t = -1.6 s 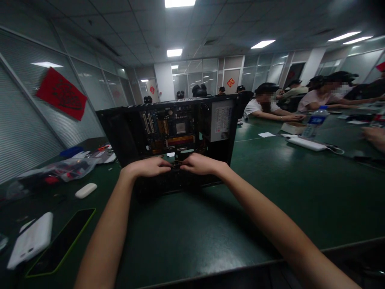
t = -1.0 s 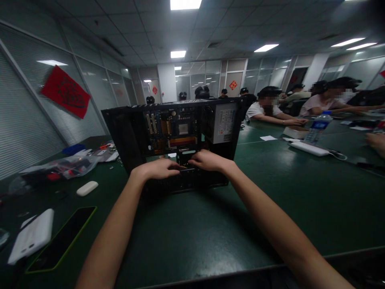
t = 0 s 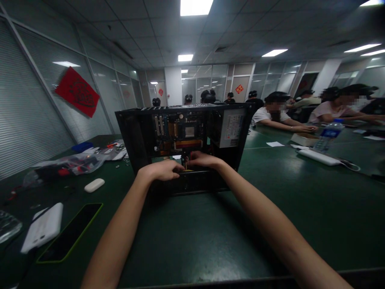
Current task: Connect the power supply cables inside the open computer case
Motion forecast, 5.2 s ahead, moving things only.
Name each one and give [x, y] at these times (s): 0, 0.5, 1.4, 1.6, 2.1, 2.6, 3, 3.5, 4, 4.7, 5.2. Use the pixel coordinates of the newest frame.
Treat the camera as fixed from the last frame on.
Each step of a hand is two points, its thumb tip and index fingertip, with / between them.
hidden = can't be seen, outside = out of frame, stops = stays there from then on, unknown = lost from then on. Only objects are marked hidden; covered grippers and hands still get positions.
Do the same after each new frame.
multicolored power cable bundle with connector: [186, 165] [195, 157] [195, 154] [193, 156] [191, 160] stops
left hand: [178, 177]/[186, 173] [185, 169]/[186, 165] [189, 149]/[189, 140] [187, 148]/[188, 142] [183, 153]/[181, 152] [182, 155]/[183, 155] [184, 154]/[183, 156] [183, 155]/[186, 155] [184, 154]/[186, 155] [188, 155]/[186, 158] [187, 156]/[186, 161]
right hand: [186, 164]/[184, 164] [194, 138]/[191, 144] [197, 141]/[188, 138] [199, 149]/[186, 139] [197, 152]/[195, 152] [196, 155]/[195, 155] [196, 156]/[195, 156] [196, 157]/[195, 155] [193, 154]/[192, 152] stops

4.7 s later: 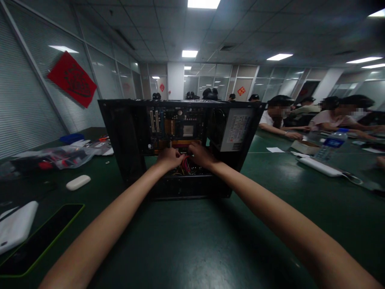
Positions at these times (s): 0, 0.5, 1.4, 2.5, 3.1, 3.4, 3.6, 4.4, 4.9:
left hand: [185, 156]/[182, 159] [183, 157]/[182, 162] [183, 157]/[182, 161] [187, 164]/[183, 172] [187, 166]/[184, 171] [187, 165]/[184, 170] [186, 162]/[183, 165] [183, 155]/[183, 157] [182, 154]/[184, 155]

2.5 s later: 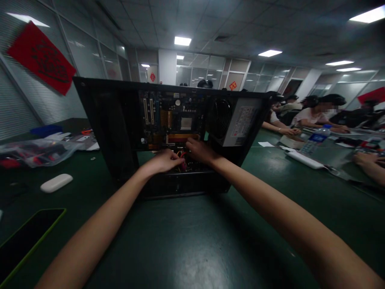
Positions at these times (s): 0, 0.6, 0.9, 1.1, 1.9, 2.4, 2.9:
left hand: [184, 160]/[179, 168] [184, 162]/[180, 167] [184, 161]/[181, 166] [183, 158]/[180, 161] [180, 150]/[179, 153] stops

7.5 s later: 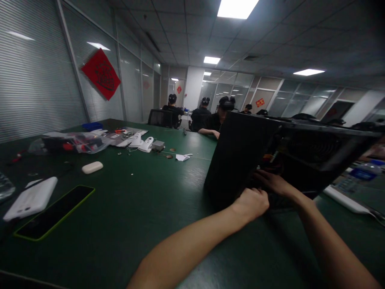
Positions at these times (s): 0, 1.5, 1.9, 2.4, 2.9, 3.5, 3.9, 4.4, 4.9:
black open computer case: [277, 165] [178, 154] [183, 152] stops
multicolored power cable bundle with connector: [272, 168] [272, 168] [180, 170] [180, 163] [182, 142] [185, 140] [187, 147] [185, 151] [183, 149]
left hand: [260, 196]/[257, 193] [164, 181]/[155, 182] [176, 167]/[181, 161] [174, 164]/[171, 163] [173, 140]/[173, 142] [180, 138]/[180, 138] [180, 142]/[184, 142] [176, 141]/[179, 142] [175, 136]/[176, 138]
right hand: [255, 174]/[252, 171] [197, 184]/[208, 187] [193, 169]/[194, 173] [187, 155]/[183, 154] [198, 140]/[196, 142] [180, 168]/[179, 167] [180, 175]/[180, 169] [178, 177]/[179, 180] unknown

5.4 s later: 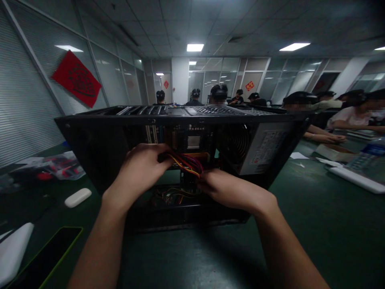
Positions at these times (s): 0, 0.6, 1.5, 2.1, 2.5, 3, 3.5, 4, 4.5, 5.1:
multicolored power cable bundle with connector: [187, 165] [198, 167] [205, 169] [212, 175] [210, 183] [213, 183] [222, 182] [223, 184] [222, 189] [201, 187]
left hand: [172, 158]/[175, 157] [190, 164]/[196, 147] [199, 160]/[201, 153] [194, 166]/[201, 152] [198, 175]/[199, 151] [203, 175]/[209, 153] [214, 181]/[216, 143] [206, 180]/[212, 147] [209, 195]/[215, 148] [192, 191]/[197, 156]
right hand: [202, 187]/[199, 192] [201, 176]/[193, 163] [191, 177]/[184, 149] [223, 151]/[200, 137] [215, 165]/[197, 142] [203, 175]/[196, 144] [223, 164]/[207, 141] [227, 162]/[208, 143] [219, 168]/[203, 141] [198, 187]/[188, 147]

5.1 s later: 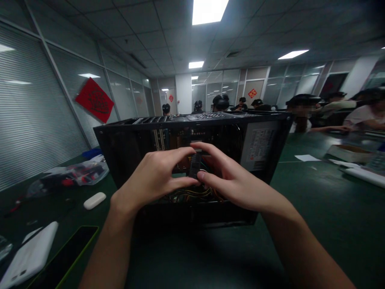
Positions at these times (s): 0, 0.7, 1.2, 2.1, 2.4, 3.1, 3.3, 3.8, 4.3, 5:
multicolored power cable bundle with connector: [202, 178] [206, 180] [207, 181] [204, 178] [205, 178] [209, 178] [208, 179] [207, 179] [209, 176] [208, 170]
left hand: [194, 182]/[197, 152] [198, 186]/[205, 155] [201, 187]/[207, 156] [198, 189]/[205, 162] [203, 190]/[211, 160] [210, 188]/[213, 163] [207, 189]/[211, 166] [205, 187]/[207, 168] [207, 181]/[207, 161] [206, 174]/[199, 153]
right hand: [197, 175]/[189, 145] [202, 174]/[190, 146] [203, 175]/[191, 149] [202, 186]/[187, 151] [205, 185]/[191, 148] [210, 187]/[193, 149] [210, 188]/[192, 150] [208, 188]/[190, 148] [207, 181]/[193, 144] [210, 162]/[199, 154]

